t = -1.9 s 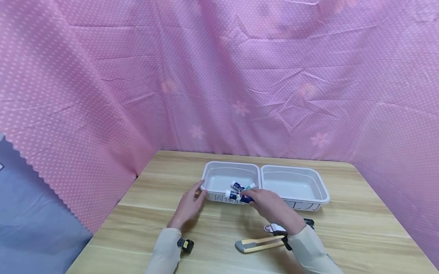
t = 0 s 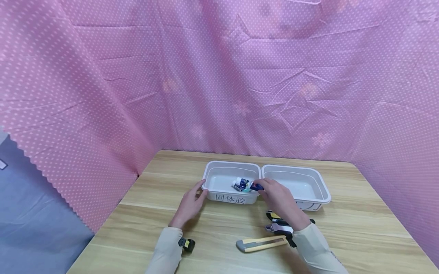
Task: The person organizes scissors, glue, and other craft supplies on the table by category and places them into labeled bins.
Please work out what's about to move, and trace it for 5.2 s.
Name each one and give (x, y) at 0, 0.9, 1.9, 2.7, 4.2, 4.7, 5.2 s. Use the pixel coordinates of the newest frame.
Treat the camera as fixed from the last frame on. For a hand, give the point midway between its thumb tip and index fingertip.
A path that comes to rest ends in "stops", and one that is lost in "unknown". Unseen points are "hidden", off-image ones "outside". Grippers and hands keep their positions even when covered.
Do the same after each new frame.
yellow utility knife with gray tip: (262, 244) (262, 244) (262, 244) (262, 244) (256, 244) (256, 224) (260, 205)
right hand: (253, 188) (253, 189) (252, 189) (254, 226) (250, 247) (250, 227) (255, 208)

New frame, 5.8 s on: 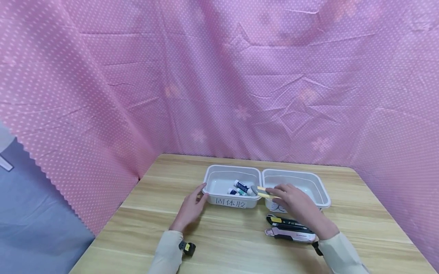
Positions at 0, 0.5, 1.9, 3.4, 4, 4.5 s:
yellow utility knife with gray tip: (270, 194) (279, 185) (291, 186) hidden hidden hidden
right hand: (266, 196) (274, 185) (288, 187) (289, 187) (288, 190) (289, 200)

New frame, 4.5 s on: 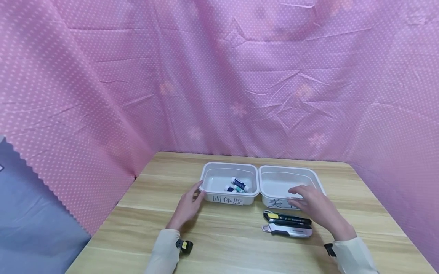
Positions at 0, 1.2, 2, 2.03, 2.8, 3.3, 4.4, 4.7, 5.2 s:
white utility knife with black grip: (287, 231) (287, 231) (286, 230) (286, 230) (286, 230) (282, 228) (279, 209) (280, 201) (286, 192)
right hand: (285, 198) (283, 225) (284, 233) (284, 233) (281, 232) (280, 230) (276, 211) (279, 204) (285, 195)

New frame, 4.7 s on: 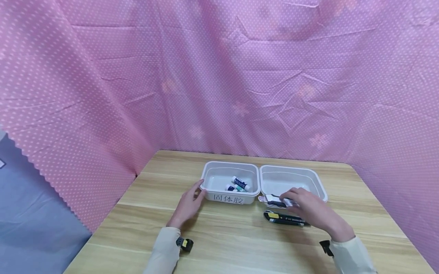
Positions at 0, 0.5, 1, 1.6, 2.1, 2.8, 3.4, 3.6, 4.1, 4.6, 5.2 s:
white utility knife with black grip: (281, 201) (287, 192) (290, 185) (290, 185) (289, 186) (286, 188) stops
right hand: (280, 204) (286, 195) (289, 188) (288, 188) (287, 189) (288, 187) (287, 187) (286, 191) (285, 199) (282, 207) (278, 217)

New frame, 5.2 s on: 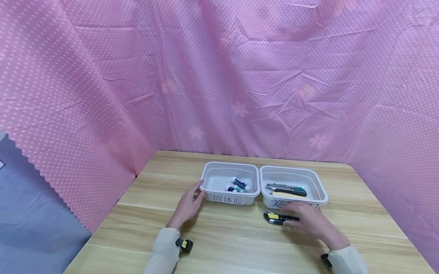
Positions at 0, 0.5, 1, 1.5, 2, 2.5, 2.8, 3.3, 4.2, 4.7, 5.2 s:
black and yellow utility knife: (287, 219) (287, 219) (287, 220) (287, 220) (285, 221) (282, 216) (280, 213) (279, 207) (279, 192) (283, 188) (287, 185)
right hand: (278, 218) (280, 220) (283, 222) (283, 221) (281, 221) (278, 216) (277, 213) (277, 208) (277, 194) (282, 190) (286, 188)

